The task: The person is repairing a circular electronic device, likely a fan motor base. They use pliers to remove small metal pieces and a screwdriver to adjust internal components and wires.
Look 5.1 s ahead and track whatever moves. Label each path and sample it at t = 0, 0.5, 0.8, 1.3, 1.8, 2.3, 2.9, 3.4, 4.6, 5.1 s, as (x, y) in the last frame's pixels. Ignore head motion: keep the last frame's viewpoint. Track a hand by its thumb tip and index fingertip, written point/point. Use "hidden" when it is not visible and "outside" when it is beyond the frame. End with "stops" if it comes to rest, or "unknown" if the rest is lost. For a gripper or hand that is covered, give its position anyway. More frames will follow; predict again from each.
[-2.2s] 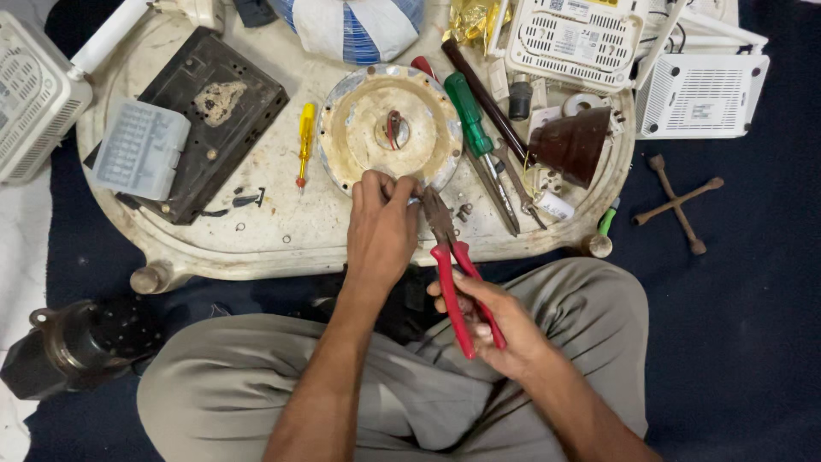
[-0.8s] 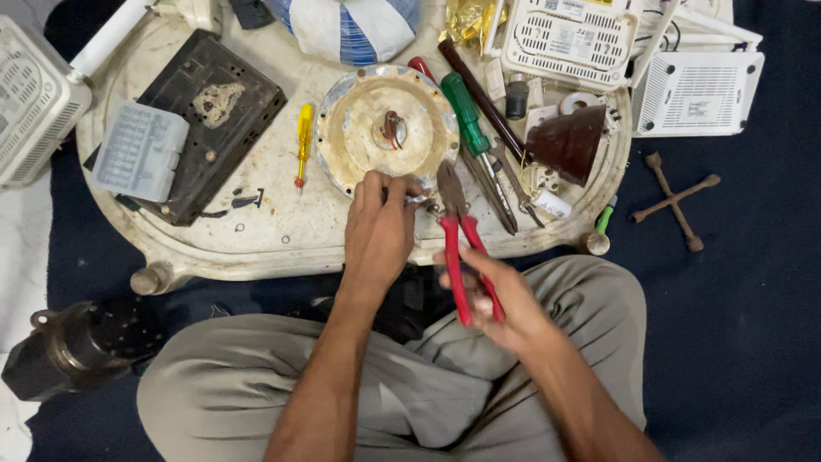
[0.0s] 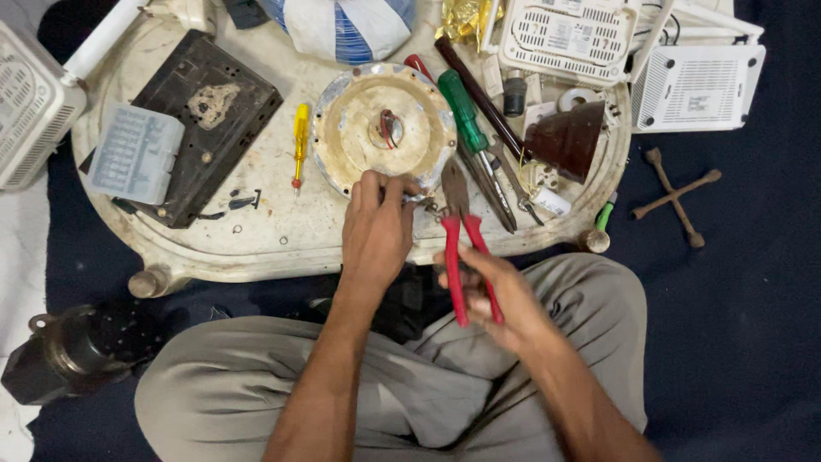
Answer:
red-handled pliers: (460, 226) (456, 239) (457, 214) (458, 251) (459, 245) (452, 247) (456, 238) (441, 241) (453, 219) (455, 228)
right hand: (467, 246)/(441, 260) (462, 258)/(435, 273) (462, 234)/(434, 247) (470, 273)/(448, 294) (469, 260)/(448, 280) (471, 266)/(447, 288) (471, 260)/(443, 277) (449, 262)/(426, 279) (460, 239)/(433, 256) (463, 242)/(437, 260)

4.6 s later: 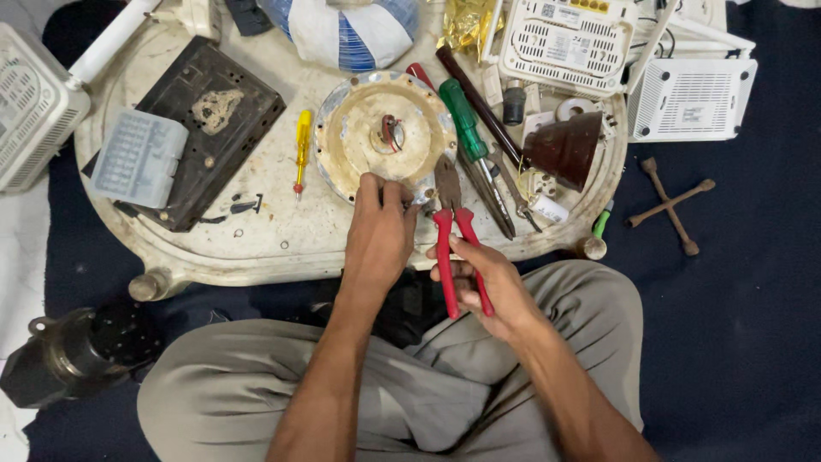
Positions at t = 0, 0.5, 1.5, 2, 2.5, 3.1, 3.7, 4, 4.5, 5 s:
red-handled pliers: (453, 222) (455, 231) (455, 242) (455, 239) (459, 237) (462, 218) (466, 234) (464, 236) (479, 205) (464, 248)
left hand: (415, 209)/(404, 194) (411, 211)/(400, 192) (385, 214)/(370, 193) (418, 220)/(389, 187) (413, 221)/(385, 188) (410, 222)/(384, 190) (419, 219)/(383, 188) (417, 219)/(387, 192) (414, 224)/(387, 198) (401, 222)/(378, 191)
right hand: (460, 242)/(433, 259) (463, 245)/(438, 263) (465, 262)/(440, 283) (465, 261)/(440, 277) (466, 257)/(441, 270) (472, 237)/(446, 247) (472, 252)/(447, 268) (469, 250)/(444, 266) (485, 229)/(465, 244) (468, 270)/(449, 289)

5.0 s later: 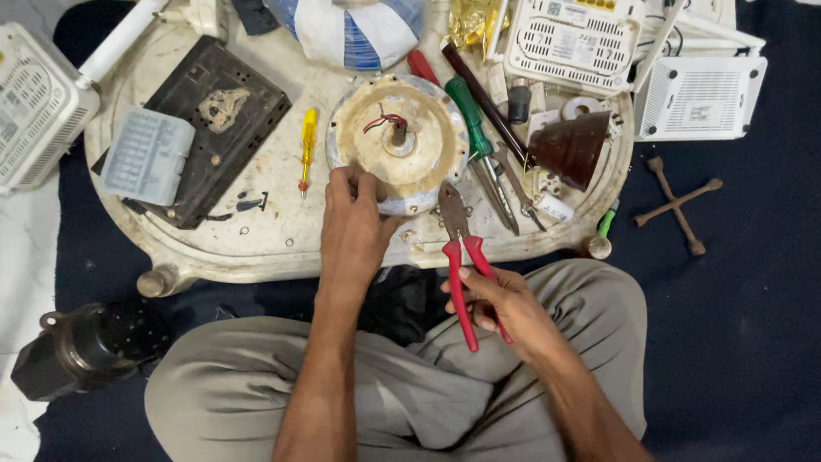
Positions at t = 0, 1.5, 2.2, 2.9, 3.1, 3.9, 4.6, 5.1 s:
red-handled pliers: (463, 249) (445, 270) (435, 264) (433, 275) (434, 274) (482, 243) stops
left hand: (401, 222)/(377, 192) (397, 224)/(384, 198) (400, 227)/(389, 201) (396, 225)/(386, 199) (394, 225)/(385, 198) (418, 215)/(416, 202) (413, 235)/(427, 201) (415, 247)/(425, 206)
right hand: (467, 271)/(447, 290) (450, 297)/(430, 305) (445, 286)/(408, 294) (430, 301)/(406, 309) (436, 295)/(419, 308) (474, 270)/(458, 257) (467, 268)/(450, 260) (468, 266)/(451, 261)

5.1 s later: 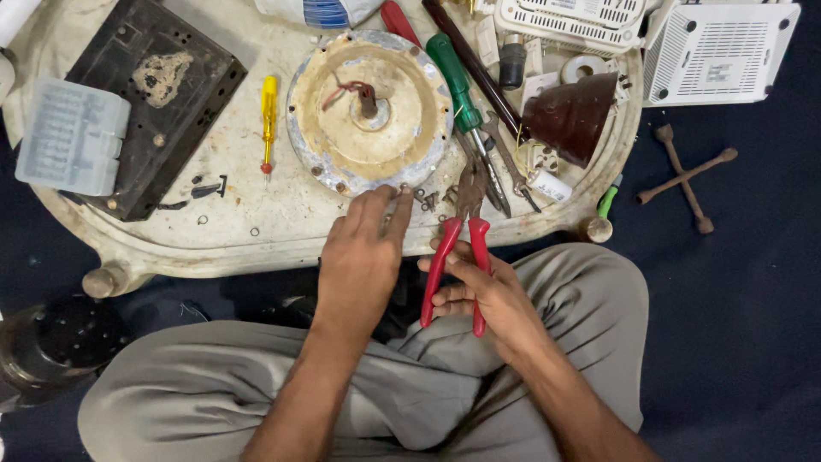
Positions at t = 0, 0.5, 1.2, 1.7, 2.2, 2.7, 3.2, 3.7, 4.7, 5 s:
red-handled pliers: (464, 230) (460, 231) (488, 210) (528, 195) (520, 199) (517, 202) (534, 199) (527, 198) (529, 195) (496, 192)
green-handled screwdriver: (467, 119) (467, 119) (467, 119) (467, 119) (467, 119) (473, 103) (477, 110) (466, 115) (399, 81) (380, 108)
red-handled metal file: (399, 24) (399, 24) (399, 24) (399, 24) (399, 24) (426, 17) outside (453, 15) stops
left hand: (395, 239)/(405, 193) (403, 210)/(409, 185) (464, 209)/(463, 194) (487, 152)/(467, 170) (499, 157)/(467, 165) (506, 120)/(489, 131) (466, 149)/(459, 130) (479, 150)/(474, 154) (429, 153)/(420, 122) (415, 161)/(404, 138)
right hand: (455, 258)/(437, 250) (451, 257)/(434, 250) (472, 237)/(455, 241) (503, 219)/(494, 211) (499, 222)/(489, 217) (494, 234)/(485, 228) (509, 224)/(503, 215) (503, 224)/(497, 221) (503, 224)/(497, 207) (480, 222)/(476, 205)

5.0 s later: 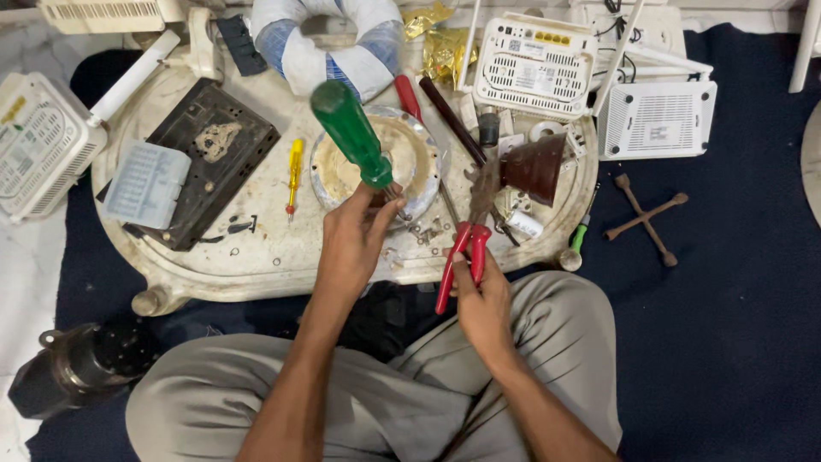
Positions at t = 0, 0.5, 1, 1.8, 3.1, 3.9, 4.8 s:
red-handled pliers: (472, 232) (457, 236) (450, 239) (446, 241) (444, 241) (472, 244) (493, 215)
green-handled screwdriver: (372, 164) (387, 160) (399, 160) (374, 148) (426, 189) (422, 192) (423, 199)
left hand: (399, 203)/(391, 187) (408, 199)/(398, 187) (414, 198)/(399, 187) (405, 193)/(395, 174) (421, 217)/(412, 197) (419, 218)/(413, 201) (420, 222)/(409, 210)
right hand: (459, 257)/(457, 244) (448, 261)/(444, 253) (442, 261)/(440, 254) (440, 267)/(438, 261) (437, 265)/(435, 257) (462, 269)/(465, 243) (521, 276)/(517, 184)

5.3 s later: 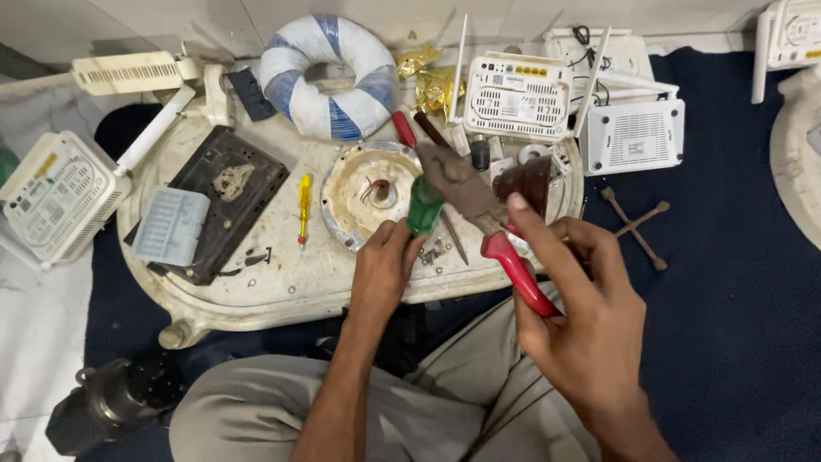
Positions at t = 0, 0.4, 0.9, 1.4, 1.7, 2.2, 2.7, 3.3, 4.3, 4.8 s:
red-handled pliers: (500, 235) (496, 232) (501, 231) (475, 232) (472, 236) (464, 238) stops
green-handled screwdriver: (422, 216) (423, 213) (420, 201) (419, 201) (419, 199) (423, 200) (434, 192) (449, 208) (443, 207) (438, 208)
left hand: (424, 238)/(412, 229) (426, 235)/(414, 225) (425, 232)/(412, 221) (424, 230)/(411, 222) (422, 230)/(411, 222) (423, 232)/(413, 222) (379, 240)/(370, 198) (378, 248)/(373, 190) (386, 258)/(369, 192) (383, 259)/(367, 193)
right hand: (523, 283)/(521, 204) (521, 287)/(510, 207) (493, 271)/(511, 208) (473, 265)/(492, 221) (469, 269)/(487, 227) (445, 224)/(465, 184) (389, 163)/(412, 190) (407, 202)/(429, 198) (409, 212)/(459, 174) (408, 214)/(439, 177)

